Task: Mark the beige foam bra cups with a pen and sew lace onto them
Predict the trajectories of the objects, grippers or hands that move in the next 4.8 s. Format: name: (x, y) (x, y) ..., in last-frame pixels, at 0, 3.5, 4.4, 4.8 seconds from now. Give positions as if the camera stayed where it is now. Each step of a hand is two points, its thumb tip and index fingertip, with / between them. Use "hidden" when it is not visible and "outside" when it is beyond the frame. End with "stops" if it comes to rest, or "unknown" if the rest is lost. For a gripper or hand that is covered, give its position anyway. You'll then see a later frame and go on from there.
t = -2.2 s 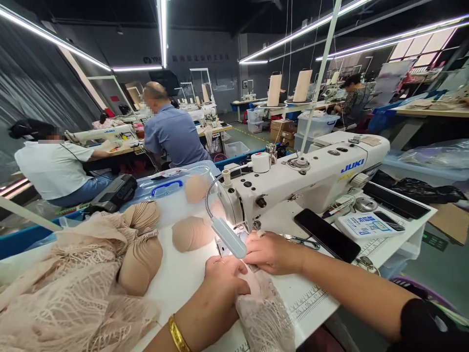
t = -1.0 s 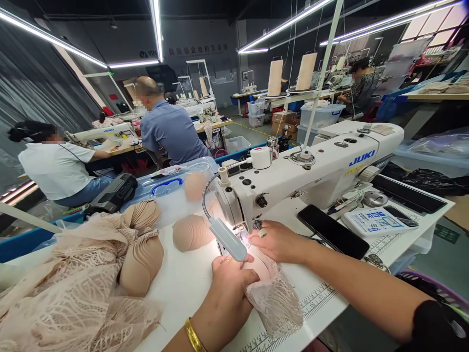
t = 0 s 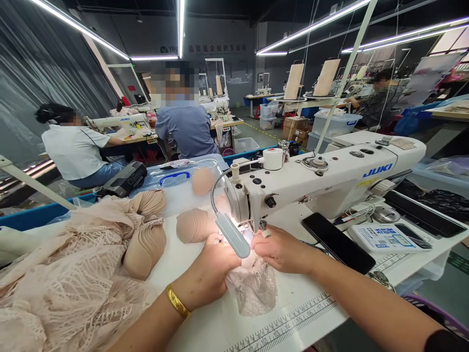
lace-covered beige bra cup: (251, 280) (244, 258) (241, 250) (239, 250)
right hand: (265, 249)/(266, 261) (264, 241)/(254, 249) (261, 237)/(252, 238) (261, 237)/(256, 242)

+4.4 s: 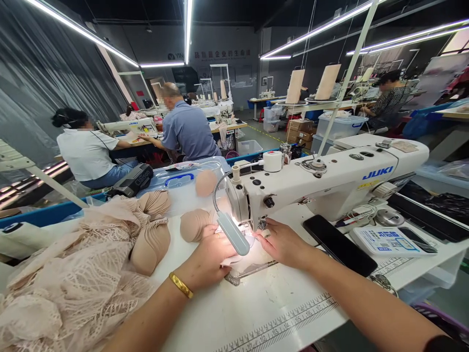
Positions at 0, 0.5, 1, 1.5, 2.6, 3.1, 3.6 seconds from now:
lace-covered beige bra cup: (242, 249) (240, 250) (240, 249) (239, 242) hidden hidden (239, 240)
left hand: (224, 263)/(235, 263) (225, 261)/(236, 261) (227, 264)/(236, 265) (238, 271)/(248, 272) unknown
right hand: (262, 237)/(253, 238) (262, 237)/(257, 242) (261, 241)/(256, 247) (266, 258)/(270, 268) (265, 236)/(257, 239) unknown

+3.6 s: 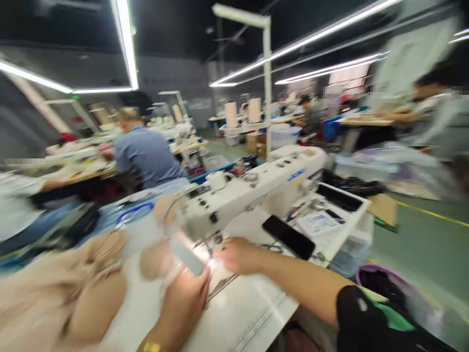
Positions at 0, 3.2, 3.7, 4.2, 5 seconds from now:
black metal thread snips: (266, 249) (266, 249) (266, 249) (247, 270) (187, 336)
pale pink lace piece: hidden outside (210, 334) outside outside
right hand: (222, 265)/(216, 265) outside (236, 307)/(218, 298) unknown

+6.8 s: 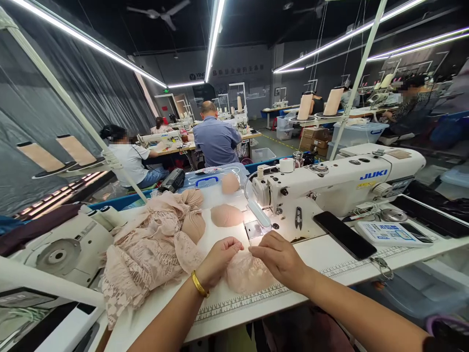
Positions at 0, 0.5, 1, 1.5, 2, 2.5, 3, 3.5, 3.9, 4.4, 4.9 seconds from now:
pale pink lace piece: (248, 272) (246, 270) (247, 267) (264, 268) (235, 235) (242, 235) (237, 235) (237, 235) (243, 227) (242, 228) (239, 225)
beige foam bra cup: (226, 215) (227, 216) (209, 217) (250, 278) (234, 236) (245, 238) (244, 239) (244, 238) (247, 231) (246, 231) (242, 227)
left hand: (246, 242)/(242, 253) (226, 223)/(223, 217) (215, 212)/(212, 209) (252, 259)/(246, 247) (224, 238)/(227, 240) (255, 239)/(254, 249) (259, 235)/(261, 239) (262, 236)/(263, 237) (258, 230)/(258, 234) (257, 230)/(260, 234) (250, 226)/(255, 231)
right hand: (260, 250)/(249, 251) (254, 245)/(258, 252) (253, 240)/(256, 240) (253, 253)/(254, 249) (262, 241)/(258, 244) (272, 236)/(268, 243) (274, 234)/(268, 238) (276, 234)/(272, 239) (276, 232)/(274, 237) (278, 233)/(274, 238) (274, 232)/(271, 237)

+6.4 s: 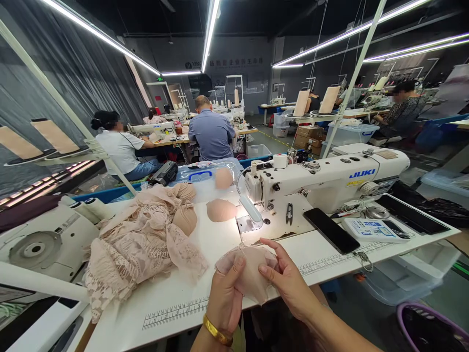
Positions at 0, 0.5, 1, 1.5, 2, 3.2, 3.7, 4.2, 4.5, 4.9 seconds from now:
pale pink lace piece: (249, 269) (251, 263) (247, 252) (264, 270) (276, 259) (276, 251) (267, 246) (263, 243) (261, 237) (260, 234)
beige foam bra cup: (252, 272) (254, 267) (247, 252) (258, 257) (269, 250) (269, 245) (266, 244) (263, 242) (261, 236) (260, 233)
left hand: (245, 254)/(247, 247) (242, 245)/(244, 244) (235, 228)/(238, 229) (246, 256)/(250, 263) (249, 253)/(260, 258) (252, 251)/(260, 255) (247, 237)/(252, 244) (242, 240)/(249, 241) (245, 234)/(250, 234) (246, 232)/(249, 233)
right hand: (262, 263)/(260, 240) (262, 257)/(261, 237) (261, 267)/(260, 240) (258, 228)/(264, 235) (269, 226)/(264, 233) (270, 225)/(258, 229) (268, 224)/(260, 228) (273, 227)/(267, 234) (272, 218)/(267, 224) (271, 216)/(268, 221)

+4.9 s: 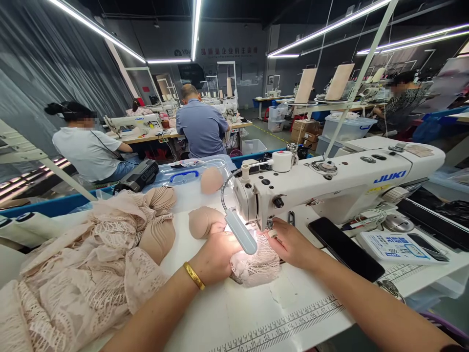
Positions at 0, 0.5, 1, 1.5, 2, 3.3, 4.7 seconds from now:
pale pink lace piece: (255, 262) (246, 256) (243, 244) (243, 252) (243, 253) (243, 244) (246, 250)
beige foam bra cup: (255, 260) (246, 256) (243, 244) (243, 255) (242, 257) (243, 246) (246, 252)
left hand: (236, 259)/(240, 260) (236, 256)/(234, 259) (241, 262)/(237, 259) (229, 290)/(241, 271) (234, 264)/(249, 262) (229, 256)/(239, 255) (229, 261)/(236, 262)
right hand: (269, 234)/(266, 241) (255, 267)/(249, 252) (257, 251)/(249, 249) (272, 248)/(264, 255) (261, 247)/(256, 253) (265, 235)/(264, 239) (265, 242)/(260, 245)

